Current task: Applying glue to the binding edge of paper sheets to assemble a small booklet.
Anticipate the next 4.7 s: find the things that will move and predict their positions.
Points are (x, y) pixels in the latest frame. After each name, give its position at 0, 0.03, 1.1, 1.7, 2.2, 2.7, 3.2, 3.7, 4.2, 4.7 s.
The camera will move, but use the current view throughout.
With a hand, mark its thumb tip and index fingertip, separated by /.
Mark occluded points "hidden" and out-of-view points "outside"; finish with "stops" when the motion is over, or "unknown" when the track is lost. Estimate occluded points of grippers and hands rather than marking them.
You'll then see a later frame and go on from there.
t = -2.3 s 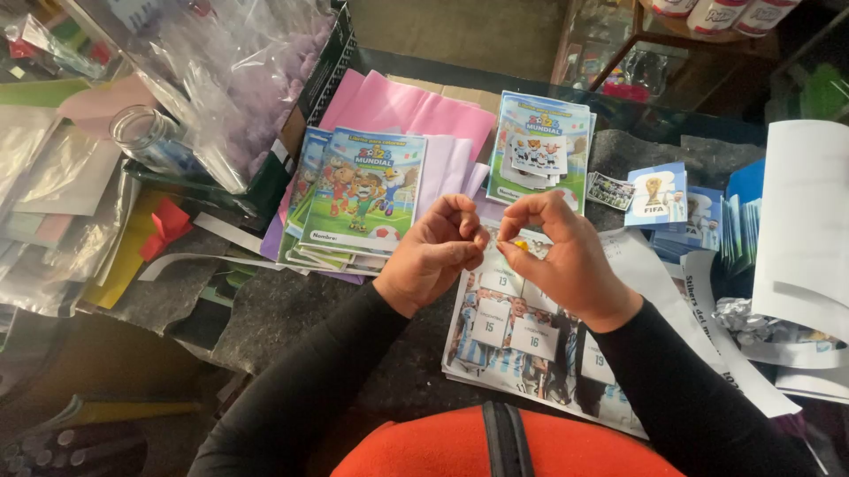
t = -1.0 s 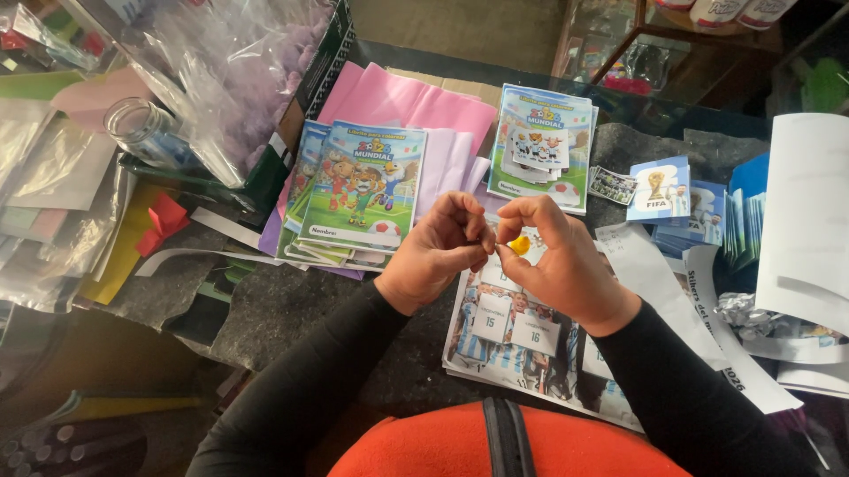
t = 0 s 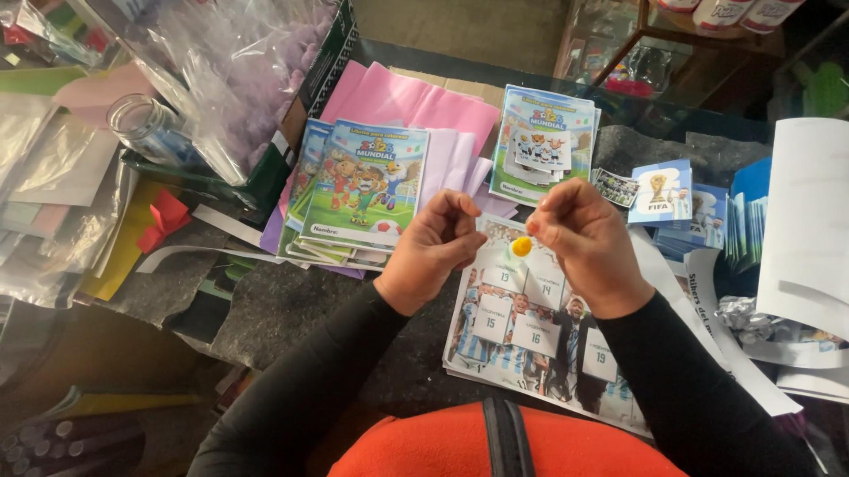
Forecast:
small glue bottle with yellow nozzle: (520, 250) (520, 250) (520, 250) (524, 246) (525, 243) (552, 206) (593, 205) (571, 224) (585, 214) (627, 189)
Mundial coloring booklet: (370, 183) (370, 183) (372, 186) (370, 172) (367, 168) (398, 146) (503, 269) (506, 273) (507, 261) (477, 254)
left hand: (481, 239)/(473, 216) (482, 241)/(475, 218) (397, 264)/(368, 180) (366, 238)/(348, 218) (385, 227)/(353, 204) (377, 238)/(373, 222) (455, 345)/(459, 333) (454, 337)/(458, 301) (453, 317)/(456, 304) (406, 273)/(398, 274)
right hand: (540, 224)/(548, 209) (541, 223)/(548, 207) (516, 277)/(501, 229) (509, 270)/(502, 243) (506, 266)/(502, 244) (534, 215)/(530, 215) (571, 216)/(578, 213) (557, 231)/(566, 221) (567, 219)/(576, 210) (604, 187)/(610, 179)

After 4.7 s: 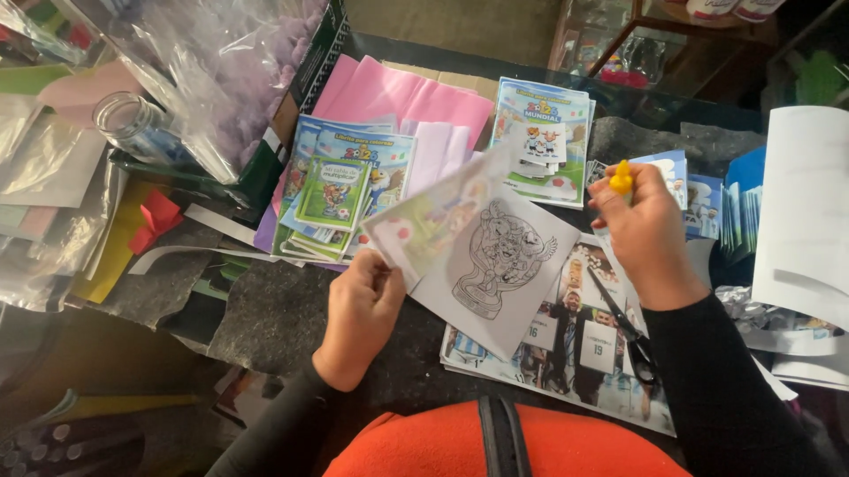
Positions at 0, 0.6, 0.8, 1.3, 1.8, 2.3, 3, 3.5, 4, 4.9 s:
small glue bottle with yellow nozzle: (621, 186) (544, 210) (533, 214) (570, 227) (579, 237) (599, 259) (605, 322) (595, 277) (527, 289) (500, 311)
Mundial coloring booklet: (471, 252) (448, 242) (454, 248) (470, 265) (482, 268) (480, 265) (485, 263) (482, 263) (475, 264) (475, 266)
left hand: (401, 272)/(393, 273) (383, 276)/(385, 282) (384, 276)/(390, 276) (388, 286)/(406, 286) (402, 280)/(404, 285) (401, 278)/(410, 285) (403, 277)/(412, 283) (401, 277)/(405, 286) stops
right hand: (598, 184)/(604, 175) (532, 224)/(548, 198) (517, 231)/(538, 204) (554, 249)/(573, 219) (562, 261)/(580, 235) (577, 279)/(598, 257) (592, 332)/(571, 307) (567, 299)/(587, 289) (508, 300)/(500, 266) (484, 319)/(478, 298)

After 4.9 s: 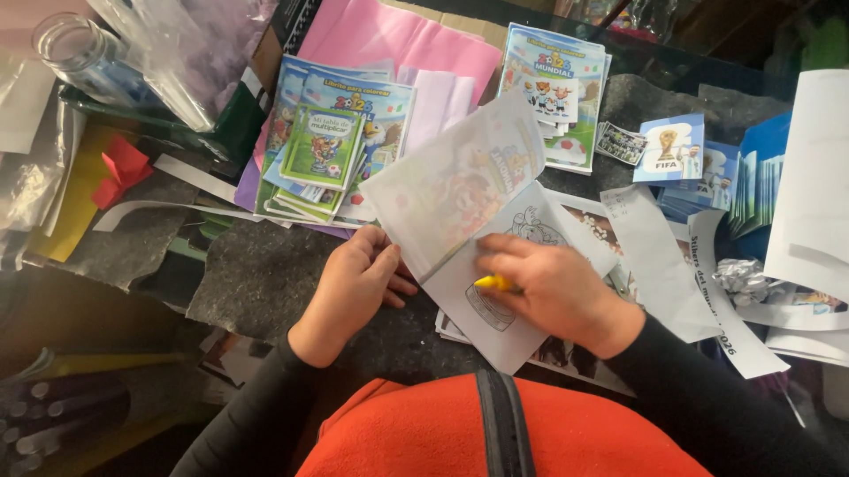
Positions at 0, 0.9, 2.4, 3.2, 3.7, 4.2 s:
small glue bottle with yellow nozzle: (503, 282) (497, 281) (538, 226) (552, 206) (591, 191) (605, 191)
Mundial coloring booklet: (478, 235) (477, 231) (475, 247) (491, 253) (529, 276) (537, 268)
left hand: (396, 246)/(401, 251) (430, 295)/(438, 270) (454, 376)/(472, 349) (440, 309)/(424, 298) (439, 312)/(440, 301) (444, 271)/(441, 259)
right hand: (485, 290)/(480, 269) (482, 295)/(468, 258) (518, 253)/(522, 198) (529, 236)/(542, 181) (561, 213)/(561, 190) (582, 212)/(587, 198)

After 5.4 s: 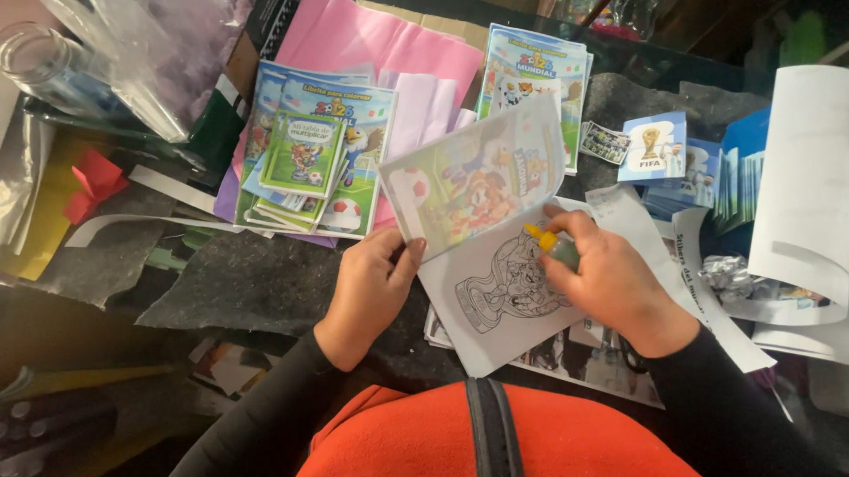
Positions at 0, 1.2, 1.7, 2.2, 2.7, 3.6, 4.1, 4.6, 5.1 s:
small glue bottle with yellow nozzle: (554, 245) (579, 216) (580, 188) (573, 184) (578, 178) (567, 181) (569, 181) (570, 181) (511, 208)
left hand: (421, 242)/(413, 250) (502, 344)/(508, 282) stops
right hand: (544, 260)/(554, 225) (563, 227)/(581, 203) (552, 190)/(578, 179) (542, 189)/(574, 179) (551, 183)/(578, 171) (542, 182)/(569, 179) (543, 188)/(569, 179) (546, 179)/(571, 178) (485, 206)/(511, 203)

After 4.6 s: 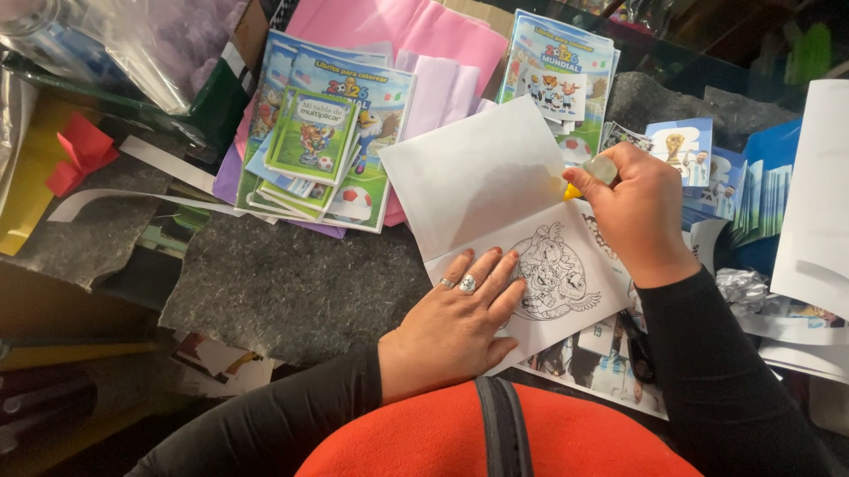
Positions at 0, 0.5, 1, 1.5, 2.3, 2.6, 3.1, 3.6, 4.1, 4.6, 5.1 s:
small glue bottle with yellow nozzle: (593, 176) (531, 201) (452, 227) (465, 223) (574, 185) (585, 182) (588, 180) (540, 200) (459, 231) (449, 236) (580, 182)
left hand: (507, 348)/(515, 280) (510, 347)/(516, 281) (511, 345)/(514, 290) (513, 345)/(517, 279) (509, 348)/(515, 280) (510, 348)/(516, 280) (508, 348)/(514, 280) (509, 347)/(515, 279) (513, 346)/(519, 285) (510, 345)/(505, 305) (511, 346)/(517, 278)
right hand: (567, 172)/(593, 173) (503, 197)/(531, 196) (428, 231)/(451, 234) (440, 223)/(466, 225) (548, 181)/(585, 185) (559, 177)/(592, 180) (560, 176)/(595, 182) (514, 197)/(549, 199) (435, 232)/(468, 231) (423, 239)/(455, 231) (554, 179)/(586, 186)

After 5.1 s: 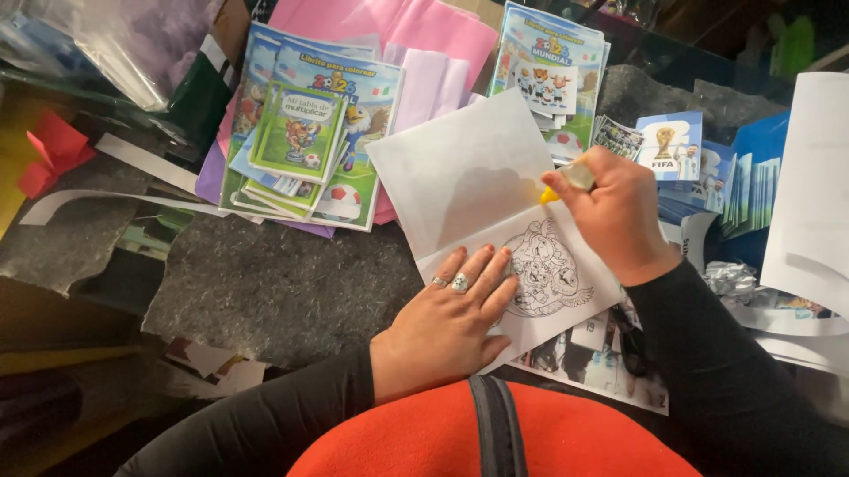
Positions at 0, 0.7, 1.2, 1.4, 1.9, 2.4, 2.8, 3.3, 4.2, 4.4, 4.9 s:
small glue bottle with yellow nozzle: (570, 180) (662, 206) (679, 242) (665, 240) (681, 239) (694, 240) (706, 287) (550, 334) (552, 331) (553, 332) (559, 329)
Mundial coloring booklet: (484, 229) (491, 225) (503, 226) (505, 228) (506, 231) (505, 227) (509, 228) (508, 232) (517, 235) (509, 236) (509, 234)
left hand: (503, 345)/(509, 277) (502, 344)/(509, 278) (530, 371)/(521, 275) (530, 367)/(522, 282) (526, 359)/(512, 289) (516, 296)/(501, 294) (511, 270)/(498, 268) (502, 224)/(486, 224) (492, 235)/(512, 213) (499, 296)/(519, 272) (473, 314)/(493, 282)
right hand: (544, 177)/(576, 184) (688, 200)/(681, 195) (683, 251)/(686, 228) (680, 244)/(678, 232) (713, 231)/(691, 214) (721, 237)/(704, 218) (670, 282)/(672, 293) (524, 330)/(531, 313) (517, 327)/(531, 316) (521, 326)/(528, 311) (522, 326)/(547, 321)

